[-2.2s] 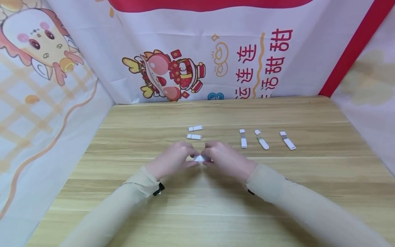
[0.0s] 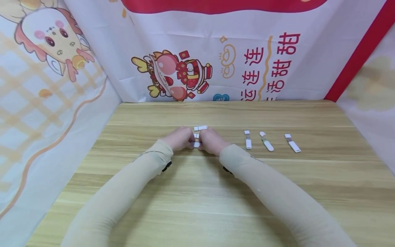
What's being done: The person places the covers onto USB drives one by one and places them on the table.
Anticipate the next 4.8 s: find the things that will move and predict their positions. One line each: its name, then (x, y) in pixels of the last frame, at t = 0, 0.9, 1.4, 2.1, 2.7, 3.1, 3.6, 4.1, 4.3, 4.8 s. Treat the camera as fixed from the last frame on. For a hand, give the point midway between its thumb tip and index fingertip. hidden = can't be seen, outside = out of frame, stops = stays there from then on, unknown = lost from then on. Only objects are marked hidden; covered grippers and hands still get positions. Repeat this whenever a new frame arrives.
white USB drive with silver band: (249, 143) (249, 143) (249, 143) (250, 144) (250, 143) (252, 146) (260, 154) (257, 169) (249, 176) (237, 181)
square white USB cap: (247, 132) (247, 132) (247, 132) (248, 133) (247, 134) (246, 135) (235, 145) (221, 164) (219, 170) (220, 178)
left hand: (191, 146) (192, 139) (227, 130) (246, 131) (244, 134) (243, 136) (233, 147) (219, 164) (217, 171) (217, 177)
right hand: (196, 146) (213, 137) (250, 137) (252, 144) (250, 143) (252, 147) (259, 157) (257, 167) (251, 176) (242, 180)

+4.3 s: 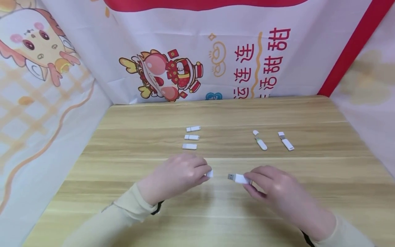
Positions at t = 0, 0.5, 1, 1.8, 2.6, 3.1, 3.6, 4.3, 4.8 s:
white USB drive with silver band: (240, 179) (226, 185) (224, 185) (221, 183) (218, 181) (213, 180) (208, 178) (199, 172) (193, 159)
square white USB cap: (210, 174) (210, 182) (211, 185) (211, 183) (209, 181) (206, 180) (200, 178) (192, 172) (186, 159)
left hand: (207, 175) (206, 182) (208, 185) (209, 183) (207, 181) (204, 179) (199, 177) (191, 172) (186, 161)
right hand: (241, 180) (230, 186) (227, 187) (220, 184) (216, 183) (212, 181) (206, 180) (199, 174) (191, 160)

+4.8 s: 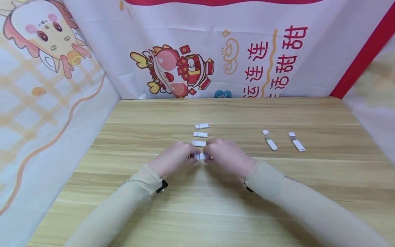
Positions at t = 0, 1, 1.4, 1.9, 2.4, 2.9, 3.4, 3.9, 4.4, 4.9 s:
left hand: (197, 159) (192, 153) (191, 153) (190, 153) (189, 154) (189, 155) (225, 137) (260, 128) (266, 134) (265, 135)
right hand: (202, 158) (196, 153) (195, 154) (197, 154) (198, 153) (201, 155) (254, 140) (279, 143) (272, 146) (275, 147)

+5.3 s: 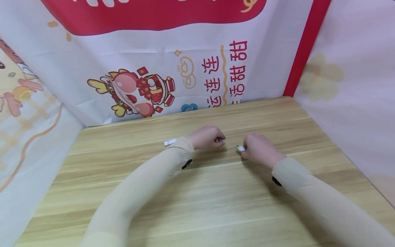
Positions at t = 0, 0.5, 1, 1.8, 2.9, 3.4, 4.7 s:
white USB drive with green band: (242, 149) (235, 151) (221, 167) (202, 179) (196, 182) (196, 182) (197, 190)
rounded white USB cap: (223, 141) (190, 157) (179, 180) (179, 183) (184, 185) (184, 184) (188, 192)
left hand: (220, 144) (191, 161) (181, 182) (179, 185) (184, 187) (185, 186) (189, 193)
right hand: (240, 153) (232, 157) (215, 171) (194, 183) (187, 186) (186, 186) (188, 193)

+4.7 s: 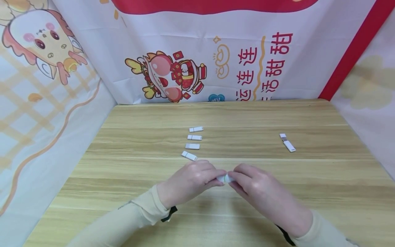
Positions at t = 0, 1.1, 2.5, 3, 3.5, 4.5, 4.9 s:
white USB drive with green band: (230, 178) (228, 166) (224, 136) (223, 136) (221, 137) (228, 137) (228, 137)
rounded white USB cap: (221, 179) (221, 165) (219, 136) stops
left hand: (222, 180) (221, 167) (215, 136) (215, 137) (214, 136) (227, 131) (260, 129)
right hand: (225, 179) (224, 167) (221, 136) (221, 136) (221, 136) (252, 130) (285, 138)

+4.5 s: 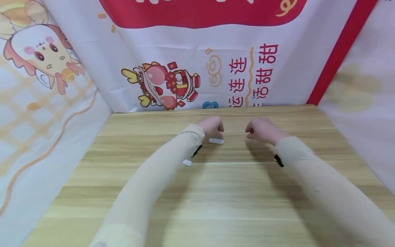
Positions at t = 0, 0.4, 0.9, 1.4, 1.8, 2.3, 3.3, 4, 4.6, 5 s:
white rectangular USB drive: (280, 148) (280, 148) (281, 147) (281, 147) (284, 148) (277, 146) (246, 158) (232, 167) (224, 173) (221, 176)
square white USB cap: (274, 139) (274, 139) (275, 137) (273, 139) (271, 141) (260, 139) (226, 152) (217, 167) (213, 174) (210, 175)
left hand: (220, 135) (252, 134) (274, 140) (271, 141) (266, 140) (256, 141) (226, 155) (217, 169) (213, 174) (211, 177)
right hand: (243, 135) (275, 141) (283, 150) (280, 150) (284, 152) (276, 149) (245, 161) (231, 169) (223, 175) (218, 177)

